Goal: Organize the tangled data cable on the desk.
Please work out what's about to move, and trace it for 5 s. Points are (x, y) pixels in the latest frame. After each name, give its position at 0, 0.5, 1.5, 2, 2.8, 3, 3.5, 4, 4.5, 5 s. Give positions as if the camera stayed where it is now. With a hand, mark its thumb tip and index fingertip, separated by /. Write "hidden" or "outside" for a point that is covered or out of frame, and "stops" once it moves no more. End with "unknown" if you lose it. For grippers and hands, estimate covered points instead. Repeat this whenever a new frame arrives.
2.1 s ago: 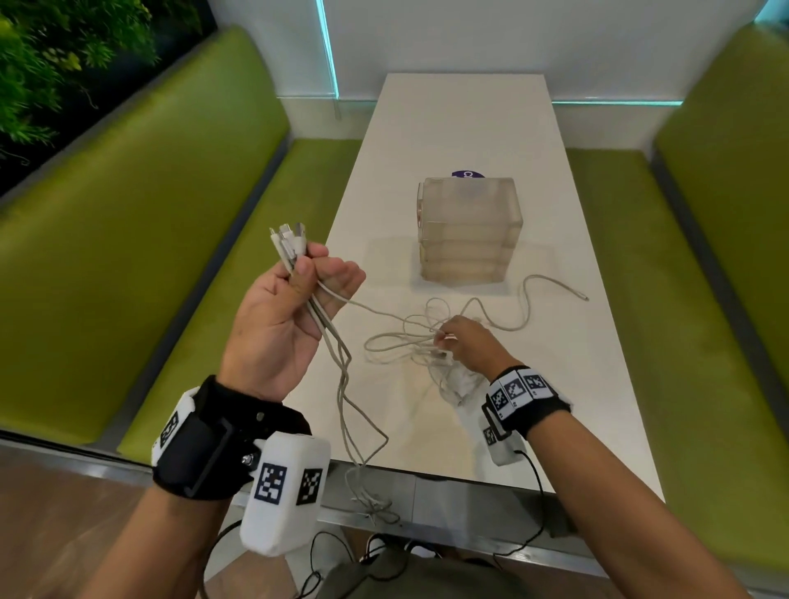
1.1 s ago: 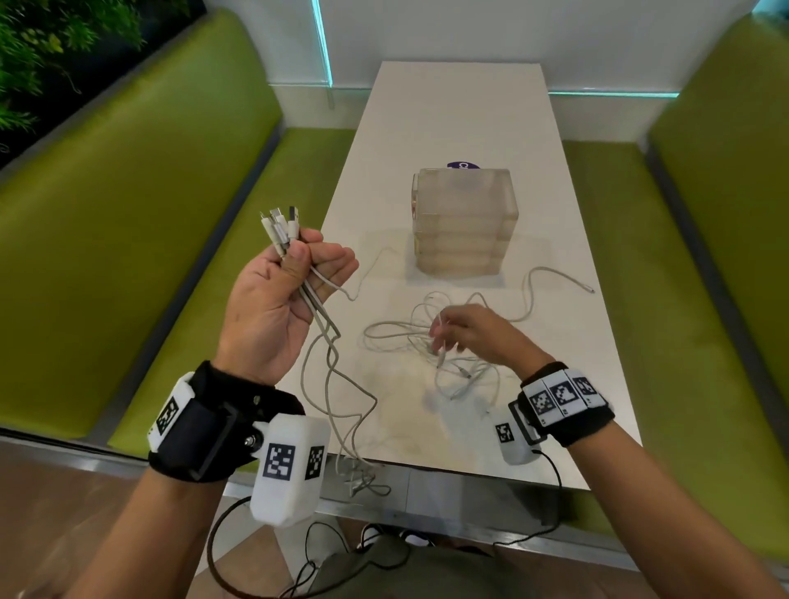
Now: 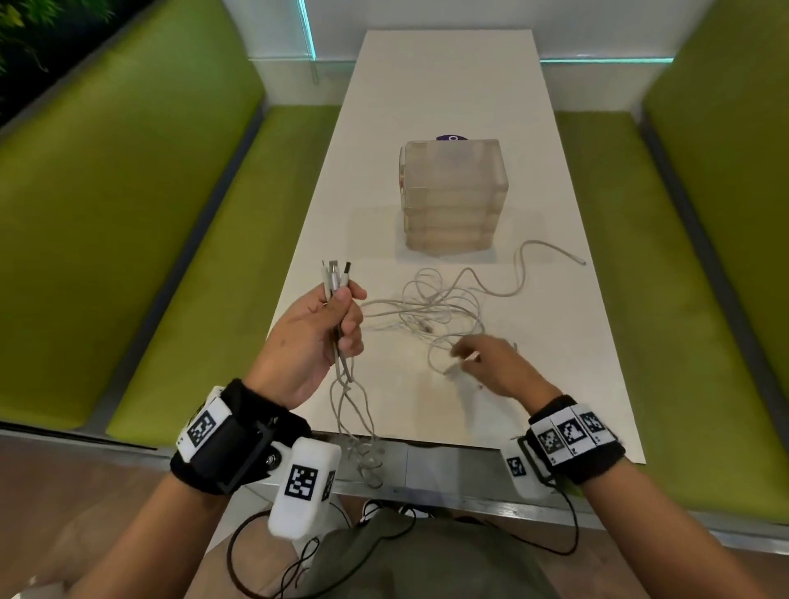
bunch of white data cables: (344, 361) (353, 366) (391, 337) (381, 329) (399, 329) (399, 331) (371, 340) (360, 336) (364, 331) (346, 312)
left hand: (346, 288)/(363, 299) (361, 301)/(377, 312) (401, 290)/(413, 289) (374, 255)/(393, 264) (406, 280)/(416, 263) (411, 286)/(422, 268) (386, 279)/(401, 278) (362, 271)/(373, 266) (365, 257)/(371, 254) (301, 199)/(306, 196)
right hand: (464, 362)/(451, 353) (499, 319)/(516, 342) (406, 307)/(423, 300) (428, 303)/(425, 313) (413, 286)/(400, 244) (407, 274)/(413, 213) (399, 298)/(407, 297) (395, 306)/(397, 301) (397, 300)/(395, 292) (424, 303)/(426, 301)

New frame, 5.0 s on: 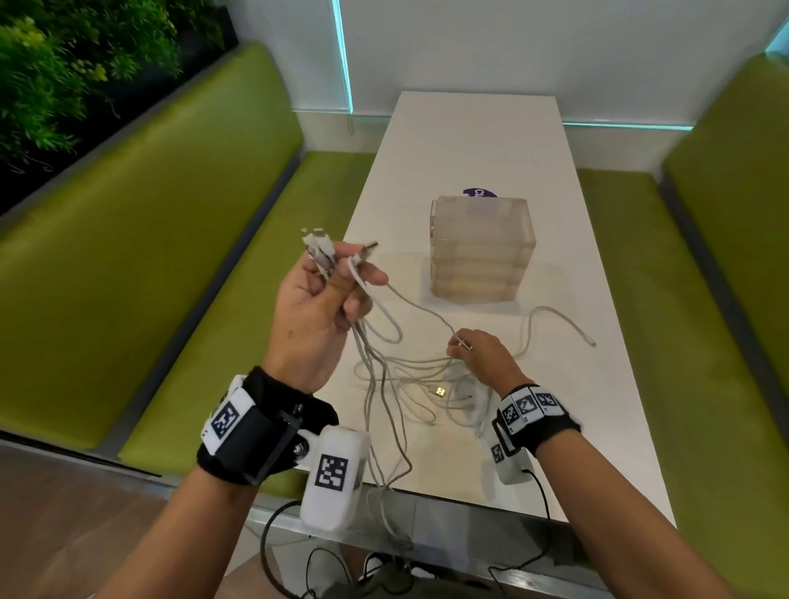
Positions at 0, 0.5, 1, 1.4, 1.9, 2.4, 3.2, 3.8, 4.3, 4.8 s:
bunch of white data cables: (376, 358) (370, 363) (404, 360) (427, 369) (395, 368) (410, 386) (404, 410) (382, 398) stops
left hand: (353, 256)/(360, 256) (343, 254)/(351, 251) (402, 294)/(409, 293) (422, 312)/(429, 312) (399, 296)/(411, 295) (414, 336)/(428, 339) (414, 361)/(426, 354) (387, 322)/(380, 290) (395, 328)/(415, 322) (395, 330)/(413, 336)
right hand: (449, 351)/(450, 349) (463, 340)/(469, 345) (482, 316)/(472, 315) (465, 317)/(455, 319) (478, 358)/(477, 360) (481, 363)/(467, 333) (458, 388)/(457, 387) (445, 523)/(438, 497) (444, 489)/(434, 475) (469, 408)/(471, 399)

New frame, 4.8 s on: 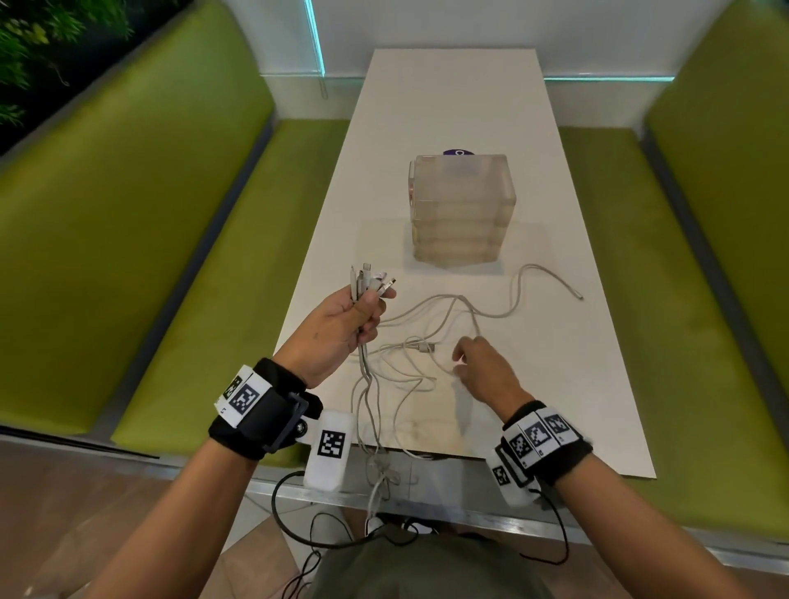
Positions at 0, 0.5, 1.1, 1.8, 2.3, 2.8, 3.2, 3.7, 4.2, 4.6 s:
bunch of white data cables: (367, 361) (360, 358) (383, 357) (370, 355) (347, 357) (344, 360) (352, 362) (349, 371) stops
left hand: (374, 290)/(393, 296) (353, 276)/(363, 302) (380, 275)/(413, 296) (352, 246)/(365, 269) (291, 229)/(311, 250) (284, 235)/(303, 256) (313, 237)/(329, 261) (324, 244)/(337, 267) (337, 253)/(348, 278) (346, 262)/(359, 284)
right hand: (455, 367)/(456, 358) (461, 315)/(451, 316) (396, 289)/(396, 275) (409, 378)/(404, 388) (462, 448)/(462, 457) (500, 382)/(494, 390) (472, 404)/(459, 399) (446, 433)/(436, 430) (454, 455)/(447, 448) (468, 361)/(470, 365)

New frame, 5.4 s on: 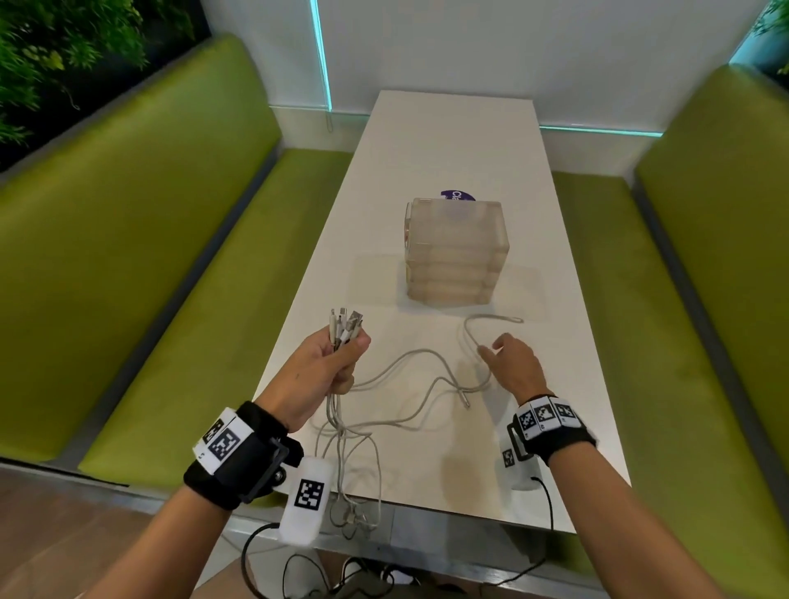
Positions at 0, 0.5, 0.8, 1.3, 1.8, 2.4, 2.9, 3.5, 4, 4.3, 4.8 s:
bunch of white data cables: (338, 417) (344, 395) (342, 396) (341, 397) (316, 395) (338, 412) (326, 394) (346, 409) (304, 391) (297, 400) (349, 429)
left hand: (368, 339)/(357, 345) (342, 318)/(358, 335) (328, 317)/(347, 320) (281, 300)/(330, 312) (277, 289)/(304, 298) (343, 319)/(368, 341) (324, 312)/(329, 322) (375, 350)/(367, 368) (311, 316)/(305, 326) (306, 329)/(304, 340) (384, 379)/(376, 394)
right hand: (482, 348)/(496, 350) (427, 379)/(400, 368) (432, 384)/(409, 379) (409, 402)/(393, 410) (415, 456)/(417, 469) (424, 347)/(411, 366) (378, 402)/(374, 424) (401, 363)/(398, 382) (412, 394)/(416, 408) (414, 416)/(404, 436) (384, 399)/(382, 411)

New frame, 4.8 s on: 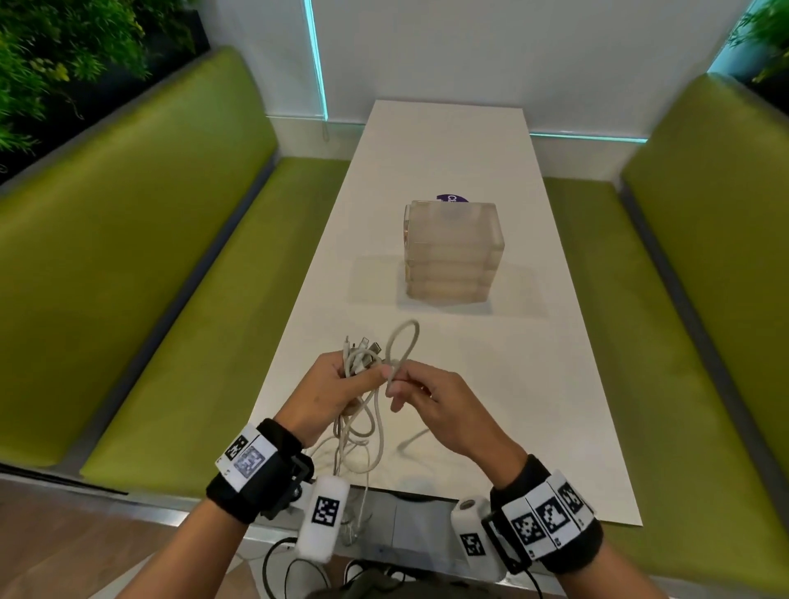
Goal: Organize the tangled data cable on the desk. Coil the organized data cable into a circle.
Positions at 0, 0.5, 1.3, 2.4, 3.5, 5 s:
bunch of white data cables: (357, 414) (339, 416) (377, 422) (403, 378) (437, 327) (419, 359)
left hand: (390, 366)/(383, 382) (366, 356)/(350, 377) (416, 367)/(403, 381) (433, 295)/(420, 317) (488, 201)/(482, 227) (447, 306)/(443, 337)
right hand: (391, 385)/(389, 397) (412, 474)/(411, 475) (392, 428)/(388, 413) (407, 396)/(403, 341) (398, 397)/(400, 415) (482, 243)/(501, 236)

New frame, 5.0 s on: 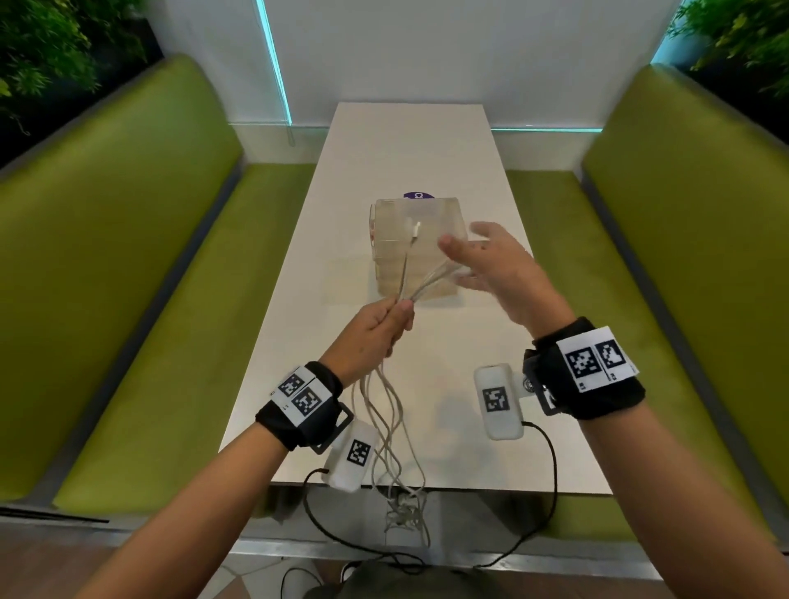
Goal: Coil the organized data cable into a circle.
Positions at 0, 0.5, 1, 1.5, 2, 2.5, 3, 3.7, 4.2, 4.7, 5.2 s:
bunch of white data cables: (385, 352) (364, 329) (375, 324) (386, 335) (391, 370) (414, 325) (422, 321) (401, 347) (399, 373) (407, 365) (383, 405)
left hand: (408, 298)/(406, 329) (398, 305)/(399, 325) (386, 262)/(403, 264) (387, 257)/(401, 271) (403, 278)/(400, 297) (403, 304)/(424, 315) (415, 323)/(412, 357) (382, 316)/(398, 364) (427, 350)/(413, 388) (419, 349)/(402, 380) (438, 374)/(415, 404)
right hand: (434, 235)/(457, 228) (417, 318)/(420, 329) (386, 296)/(389, 316) (372, 317)/(364, 328) (377, 331)/(383, 360) (413, 279)/(407, 315) (433, 263)/(422, 288) (419, 315)/(427, 339) (425, 366)/(432, 379) (411, 389)/(416, 367) (423, 390)/(420, 393)

